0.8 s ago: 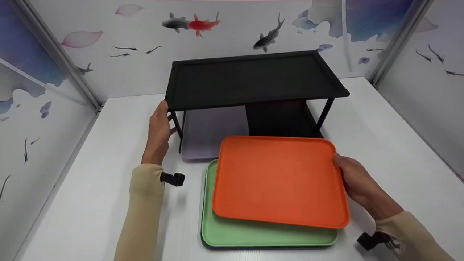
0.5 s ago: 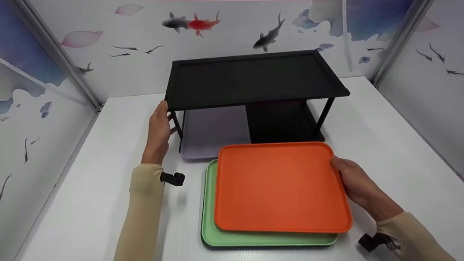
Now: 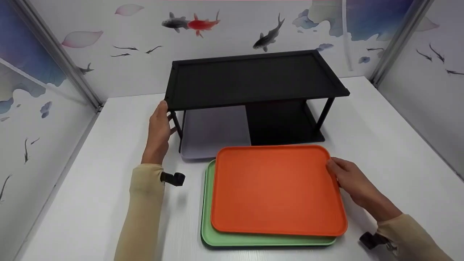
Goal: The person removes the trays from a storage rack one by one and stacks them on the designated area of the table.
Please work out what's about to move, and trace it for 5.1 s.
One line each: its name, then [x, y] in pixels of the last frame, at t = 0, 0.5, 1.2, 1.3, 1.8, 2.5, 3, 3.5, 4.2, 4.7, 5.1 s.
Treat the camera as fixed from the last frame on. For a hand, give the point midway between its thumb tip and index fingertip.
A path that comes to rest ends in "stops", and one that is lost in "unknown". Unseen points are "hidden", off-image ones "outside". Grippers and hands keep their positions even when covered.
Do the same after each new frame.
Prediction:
orange tray: [276, 188] [269, 193] [266, 197] stops
lavender tray: [215, 124] [215, 124] [215, 124] [215, 124] [215, 124] [215, 124] [215, 121] [215, 115] [216, 114] [224, 114] [226, 114]
right hand: [326, 164] [316, 170] [311, 166] [311, 160] [279, 140] [253, 139] [252, 137] [244, 133] [241, 131] [250, 128] [253, 127]

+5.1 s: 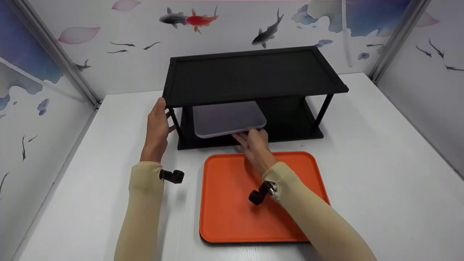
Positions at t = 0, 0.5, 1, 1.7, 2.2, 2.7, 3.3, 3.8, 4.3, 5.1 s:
lavender tray: [225, 111] [229, 111] [231, 114] [238, 117] [245, 122] [253, 126] [261, 134] [263, 142] [267, 153] [269, 175]
right hand: [251, 123] [260, 121] [268, 120] [283, 121] [294, 123] [305, 126] [318, 129] [322, 133] [325, 138] [321, 148]

